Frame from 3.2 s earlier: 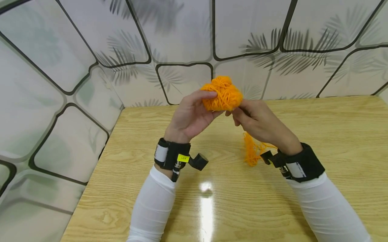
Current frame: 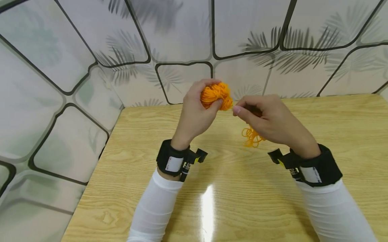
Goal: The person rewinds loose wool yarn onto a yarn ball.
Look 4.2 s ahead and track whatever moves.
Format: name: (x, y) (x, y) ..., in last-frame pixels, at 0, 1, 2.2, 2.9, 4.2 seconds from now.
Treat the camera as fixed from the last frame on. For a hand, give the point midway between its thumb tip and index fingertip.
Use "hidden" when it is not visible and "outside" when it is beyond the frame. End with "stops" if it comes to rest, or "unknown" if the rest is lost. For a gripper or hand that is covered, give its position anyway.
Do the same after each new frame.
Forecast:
orange yarn ball: (216, 96) (229, 109) (226, 99) (245, 121) (242, 126)
loose orange yarn: (252, 136) (252, 156) (250, 154) (248, 150) (273, 131)
left hand: (223, 93) (231, 104) (227, 94) (244, 117) (243, 117)
right hand: (236, 113) (245, 103) (242, 111) (253, 97) (253, 99)

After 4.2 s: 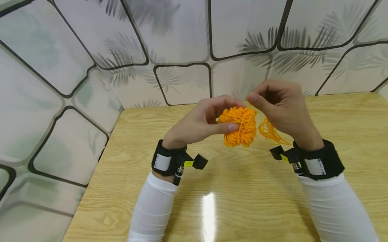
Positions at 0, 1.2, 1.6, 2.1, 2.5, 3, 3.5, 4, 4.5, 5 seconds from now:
orange yarn ball: (239, 126) (235, 107) (241, 117) (218, 94) (212, 91) (223, 96) (221, 94) (233, 102) (243, 118) (232, 93)
loose orange yarn: (270, 131) (246, 154) (246, 155) (246, 155) (245, 156) (245, 156) (246, 156) (246, 156) (247, 156) (244, 154)
left hand: (240, 117) (237, 99) (242, 107) (215, 84) (208, 82) (220, 87) (218, 86) (234, 96) (241, 110) (225, 90)
right hand: (250, 100) (251, 96) (253, 94) (241, 126) (236, 139) (248, 124) (245, 135) (256, 107) (261, 93) (237, 101)

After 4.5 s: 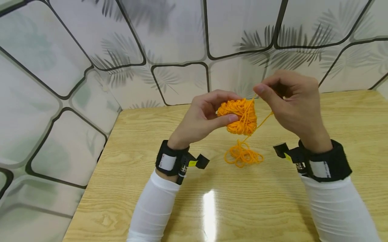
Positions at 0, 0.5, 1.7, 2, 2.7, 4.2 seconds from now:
orange yarn ball: (239, 116) (227, 92) (214, 98) (210, 101) (219, 109) (228, 111)
left hand: (237, 109) (221, 88) (215, 81) (208, 82) (224, 96) (240, 108)
right hand: (256, 91) (233, 100) (218, 118) (215, 119) (224, 117) (245, 100)

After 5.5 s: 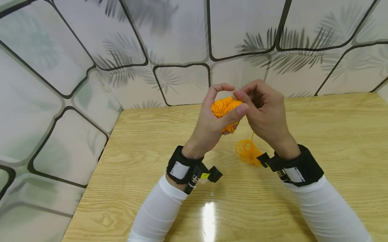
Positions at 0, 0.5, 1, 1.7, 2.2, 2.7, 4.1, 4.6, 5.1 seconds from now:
orange yarn ball: (227, 113) (214, 100) (205, 97) (222, 110) (231, 121) (218, 104) (237, 127) (225, 111) (222, 99)
loose orange yarn: (249, 151) (245, 147) (241, 152) (255, 150) (251, 135) hidden (255, 133) (261, 127) (252, 131)
left hand: (236, 95) (217, 85) (199, 79) (226, 92) (242, 95) (231, 96) (251, 108) (241, 114) (227, 89)
right hand: (237, 97) (224, 110) (218, 129) (233, 122) (236, 105) (230, 111) (234, 112) (242, 104) (235, 109)

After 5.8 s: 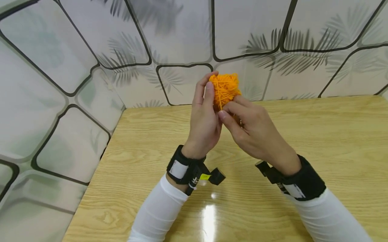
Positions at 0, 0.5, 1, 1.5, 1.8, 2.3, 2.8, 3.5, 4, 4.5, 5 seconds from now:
orange yarn ball: (224, 90) (223, 94) (224, 90) (233, 115) (228, 99) (229, 91) (221, 83) (222, 121) (219, 92) (227, 115) (220, 92)
loose orange yarn: (249, 136) (245, 139) (248, 141) (260, 133) (240, 128) (243, 132) (229, 136) (249, 152) (246, 153) (241, 157) (245, 167)
left hand: (212, 79) (213, 78) (218, 81) (237, 112) (232, 101) (229, 91) (212, 83) (227, 118) (215, 88) (226, 107) (217, 86)
right hand: (222, 119) (226, 120) (231, 121) (242, 106) (238, 103) (241, 100) (231, 114) (243, 113) (228, 121) (244, 106) (227, 125)

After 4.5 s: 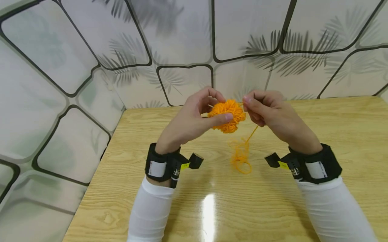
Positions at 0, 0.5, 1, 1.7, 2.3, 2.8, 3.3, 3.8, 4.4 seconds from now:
orange yarn ball: (227, 116) (221, 93) (223, 113) (226, 120) (224, 97) (235, 118) (233, 118) (232, 118) (228, 107)
loose orange yarn: (241, 157) (245, 167) (250, 159) (249, 140) (243, 157) stops
left hand: (227, 107) (217, 87) (230, 105) (233, 109) (218, 91) (238, 112) (238, 114) (237, 113) (231, 99)
right hand: (244, 107) (228, 126) (240, 113) (243, 108) (234, 116) (246, 106) (243, 105) (240, 108) (234, 115)

